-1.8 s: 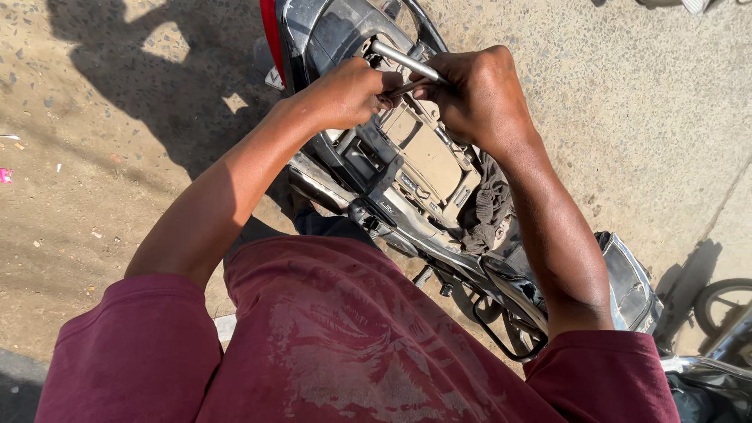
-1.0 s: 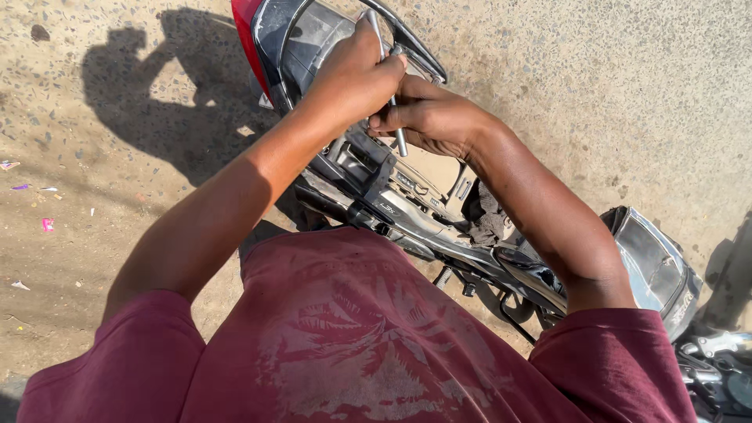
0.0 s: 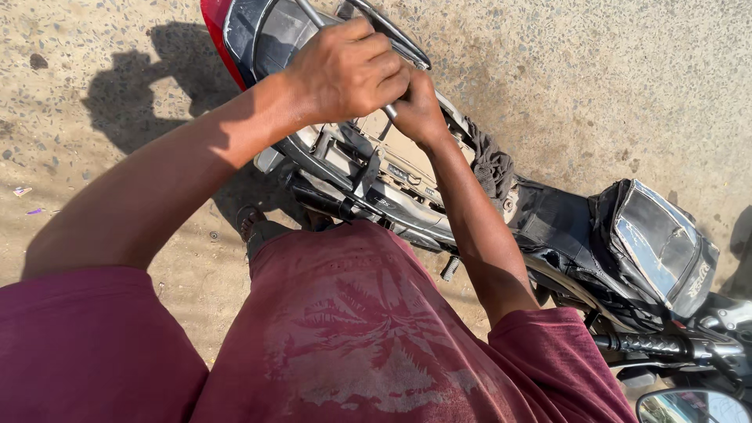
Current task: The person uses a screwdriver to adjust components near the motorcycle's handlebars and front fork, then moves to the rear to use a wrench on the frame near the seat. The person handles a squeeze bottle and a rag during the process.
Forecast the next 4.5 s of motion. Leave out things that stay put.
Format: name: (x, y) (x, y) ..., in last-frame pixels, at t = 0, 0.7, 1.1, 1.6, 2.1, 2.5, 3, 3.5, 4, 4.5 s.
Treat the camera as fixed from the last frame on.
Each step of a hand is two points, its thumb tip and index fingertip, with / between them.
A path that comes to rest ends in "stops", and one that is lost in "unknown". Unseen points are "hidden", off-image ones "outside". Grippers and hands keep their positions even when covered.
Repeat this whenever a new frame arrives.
metal T-handle socket wrench: (358, 76) (341, 49) (337, 84) (358, 83) (409, 8) (407, 12) (401, 12) (396, 3) (399, 3) (393, 21)
left hand: (388, 71)/(387, 65) outside/(354, 17) (338, 38)/(339, 11) (382, 66)/(405, 81) (370, 44)/(389, 36) (367, 45)/(393, 33) (384, 39)/outside outside outside (371, 55)/(377, 23)
right hand: (373, 97)/(368, 84) (401, 6)/outside (362, 117)/(368, 108) (341, 105)/(342, 97) outside/(398, 1) (395, 2)/(399, 8) (422, 22)/(412, 17) (432, 29)/(398, 20) (425, 28)/(402, 18) (430, 18)/(408, 14)

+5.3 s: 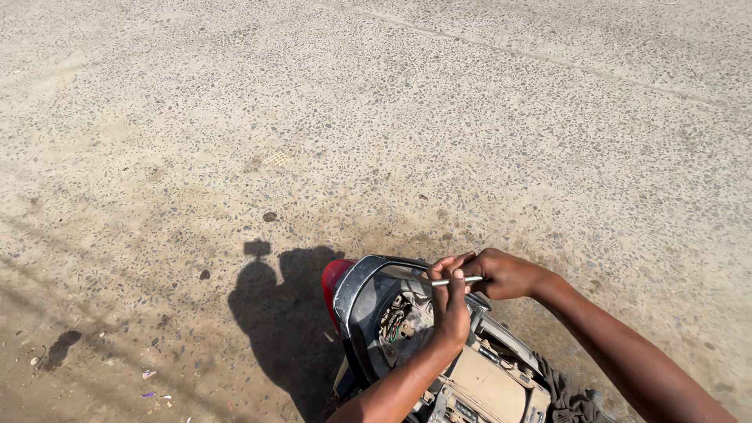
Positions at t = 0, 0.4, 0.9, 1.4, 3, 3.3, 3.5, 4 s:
metal T-handle socket wrench: (458, 283) (446, 291) (438, 288) (448, 373) (382, 403) (368, 400) (369, 389) (391, 386)
dark grey rag: (571, 402) (571, 402) (571, 402) (571, 402) outside outside outside hidden
left hand: (455, 272)/(455, 260) (455, 280)/(449, 281) (428, 326)/(416, 300) (456, 376)/(467, 378) outside outside (373, 416)/(389, 413) (403, 416)/(417, 410)
right hand: (478, 289)/(467, 287) (464, 295)/(441, 285) (470, 282)/(464, 280) outside outside outside outside outside

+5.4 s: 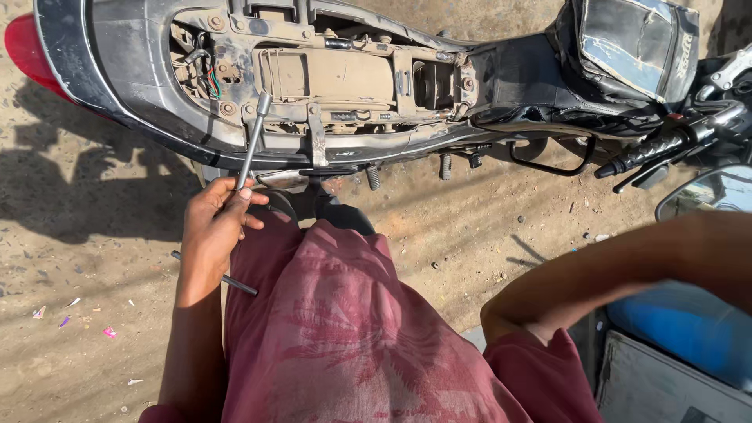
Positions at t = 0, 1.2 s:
metal T-handle socket wrench: (243, 176) outside
left hand: (252, 189)/(259, 184) outside
right hand: (589, 160)/(600, 133) outside

